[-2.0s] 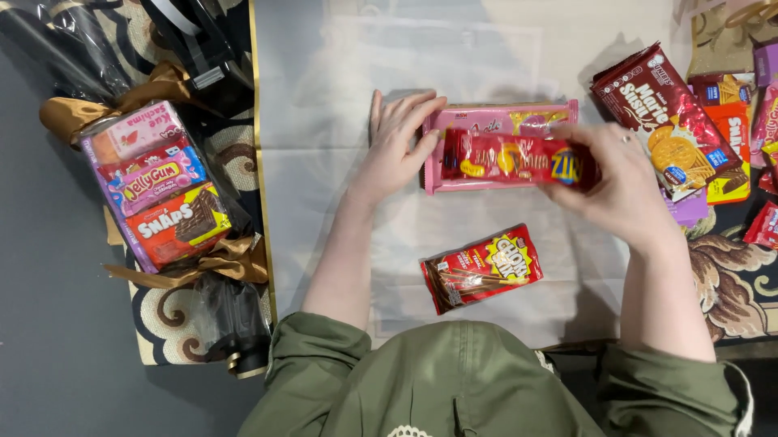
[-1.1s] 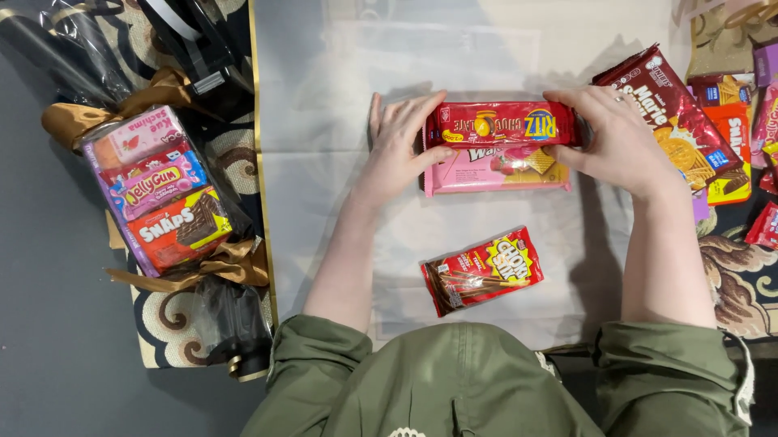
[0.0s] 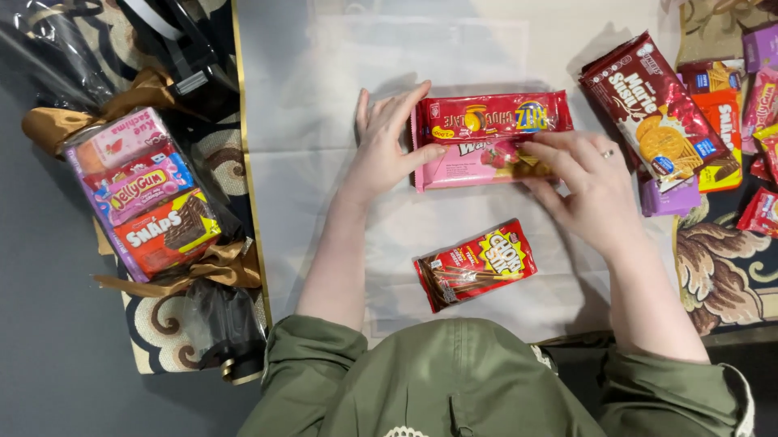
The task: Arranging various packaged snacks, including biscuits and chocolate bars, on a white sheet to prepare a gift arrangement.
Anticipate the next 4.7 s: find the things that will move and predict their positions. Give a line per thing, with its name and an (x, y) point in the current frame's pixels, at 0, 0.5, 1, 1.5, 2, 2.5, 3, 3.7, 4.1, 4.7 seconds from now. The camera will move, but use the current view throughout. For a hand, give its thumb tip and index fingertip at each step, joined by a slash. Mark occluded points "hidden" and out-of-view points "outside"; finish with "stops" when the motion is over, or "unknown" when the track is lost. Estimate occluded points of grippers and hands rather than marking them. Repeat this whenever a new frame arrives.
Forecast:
orange Snaps packet: (722, 136) (722, 136) (722, 136) (722, 136) (722, 136) (756, 129) outside (623, 147) (496, 173) (493, 173)
maroon Marie Susu biscuit pack: (653, 112) (736, 90) (641, 89) stops
maroon Marie Susu biscuit pack: hidden (730, 108) (730, 108) outside outside (762, 108) stops
right hand: (528, 175)/(537, 136) (713, 128)/(748, 104) (667, 117)/(678, 93) (771, 129)/outside outside/(770, 153) (752, 137)/(765, 127) (767, 140)/outside (606, 185)/(651, 142) (501, 198)/(506, 170) (504, 192)/(506, 164)

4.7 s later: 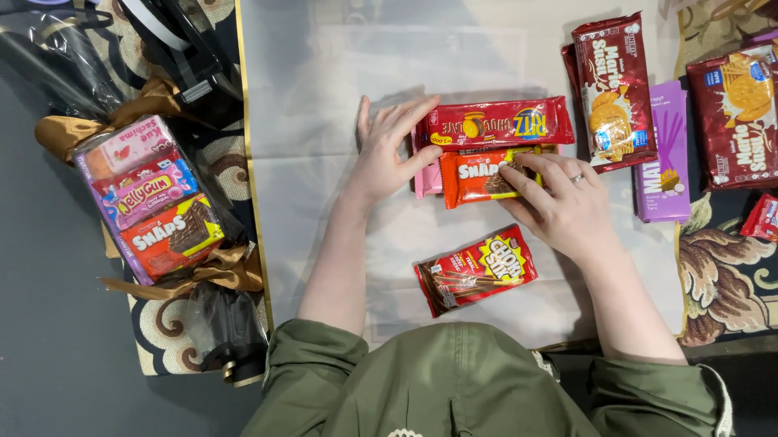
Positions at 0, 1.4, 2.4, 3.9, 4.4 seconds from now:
red Ritz chocolate pack: (495, 124) (484, 124) (488, 167) (495, 164) (487, 171)
orange Snaps packet: (490, 177) (655, 129) (655, 129) (651, 108) (559, 129)
right hand: (503, 196)/(504, 168) (514, 146)/(511, 99) (551, 177)/(555, 116) (622, 136)/(629, 108) (565, 171)/(593, 94)

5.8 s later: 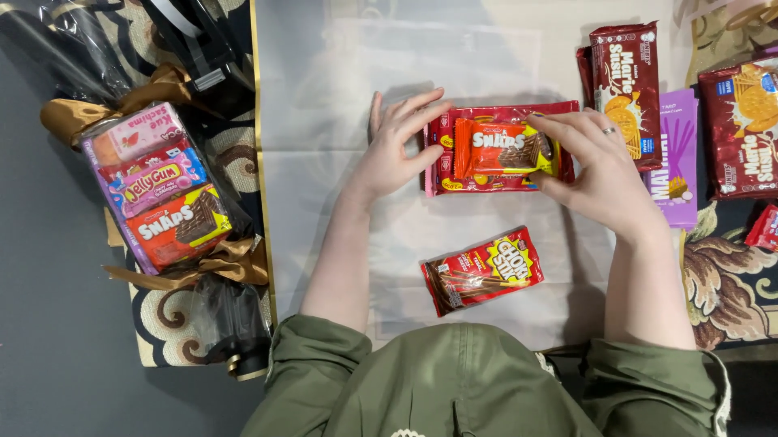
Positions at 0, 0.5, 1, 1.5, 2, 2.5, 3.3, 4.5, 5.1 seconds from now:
orange Snaps packet: (506, 148) (473, 147) (473, 149) (467, 145) (465, 142) (463, 145) (465, 148) (468, 147) (471, 150)
left hand: (438, 148)/(450, 108) (449, 137)/(447, 98) (451, 132)/(450, 100) (466, 160)/(457, 99) (466, 204)/(456, 97) (470, 196)/(453, 98) (464, 196)/(455, 100) (469, 200)/(451, 102) (470, 201)/(452, 104)
right hand: (540, 180)/(534, 117) (459, 190)/(501, 147) (494, 191)/(497, 171) (478, 197)/(484, 162) (481, 212)/(476, 93) (479, 204)/(470, 90) (474, 197)/(475, 94) (536, 155)/(570, 73) (744, 163)/outside

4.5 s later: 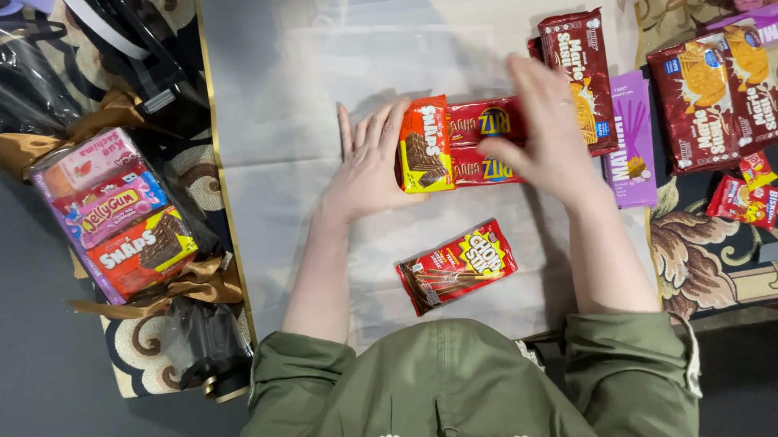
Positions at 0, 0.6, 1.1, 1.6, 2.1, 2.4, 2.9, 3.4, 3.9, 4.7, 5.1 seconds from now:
red Choki Stix packet: (456, 266) (456, 266) (456, 266) (456, 266) (456, 266) (456, 266) (456, 266) (456, 266) (462, 267) (499, 205) (477, 216)
small red snack packet: (734, 200) (734, 200) (734, 200) (734, 200) (639, 190) (509, 177) (490, 170) (526, 209) (545, 202) stops
maroon Marie Susu biscuit pack: (750, 87) (740, 76) (688, 86) stops
left hand: (435, 196)/(407, 102) (437, 197)/(408, 103) (436, 197)/(408, 103) (440, 196)/(412, 104) (438, 197)/(410, 102) (437, 195)/(409, 101) (436, 193)/(407, 100) (437, 194)/(407, 100) (437, 213)/(401, 94) (470, 200)/(457, 204) (452, 206)/(445, 201)
right hand: (494, 146)/(517, 63) (698, 137)/(756, 118) (763, 144)/(763, 126) (771, 180)/(777, 165) unknown

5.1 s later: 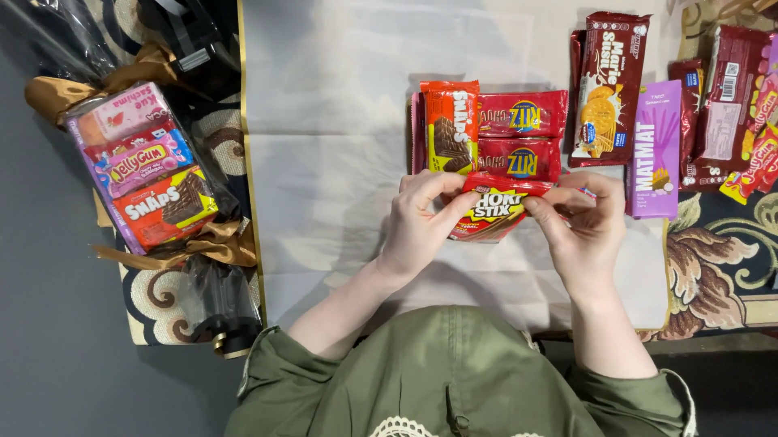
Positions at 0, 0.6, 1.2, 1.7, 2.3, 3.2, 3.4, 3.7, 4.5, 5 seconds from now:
red Choki Stix packet: (496, 208) (486, 210) (483, 215) (515, 184) (521, 156) (488, 199) (488, 203) (484, 212) (489, 217) (487, 222)
left hand: (474, 194)/(467, 188) (464, 185)/(464, 180) (469, 187)/(471, 173) (480, 221)/(467, 170) (481, 211)/(476, 171) (469, 183)/(460, 159) (475, 189)/(484, 172) (476, 188)/(474, 185) (473, 184)/(471, 186) (471, 182)/(467, 187)
right hand: (532, 196)/(564, 181) (517, 196)/(528, 175) (511, 195)/(516, 171) (561, 191)/(570, 149) (558, 185)/(568, 150) (523, 191)/(532, 173) (519, 191)/(527, 165) (516, 192)/(520, 180) (524, 194)/(529, 186) (514, 202)/(520, 207)

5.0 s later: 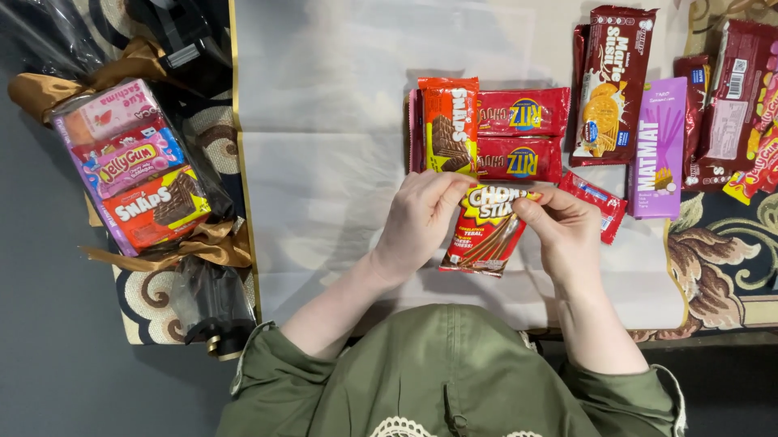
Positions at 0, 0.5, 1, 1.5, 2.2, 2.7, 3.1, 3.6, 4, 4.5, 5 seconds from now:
red Choki Stix packet: (487, 227) (487, 225) (493, 225) (493, 222) (488, 219) (505, 214) (536, 140) (514, 131) (511, 132) (502, 177) (510, 192)
left hand: (471, 187)/(467, 192) (466, 185)/(460, 194) (486, 194)/(476, 196) (480, 187)/(472, 197) (484, 201)/(479, 199) (475, 187)/(473, 164) (451, 163)/(452, 135) (452, 164)/(450, 136) (452, 164)/(450, 137) (483, 187)/(475, 154) (473, 187)/(469, 174)
right hand: (515, 206)/(521, 211) (510, 200)/(513, 198) (517, 199)/(524, 187) (510, 192)/(517, 180) (508, 202)/(515, 193) (524, 179)/(531, 188) (566, 104)/(577, 129) (534, 89)/(550, 97) (531, 93)/(528, 73) (525, 163)/(528, 143) (529, 201)/(567, 166)

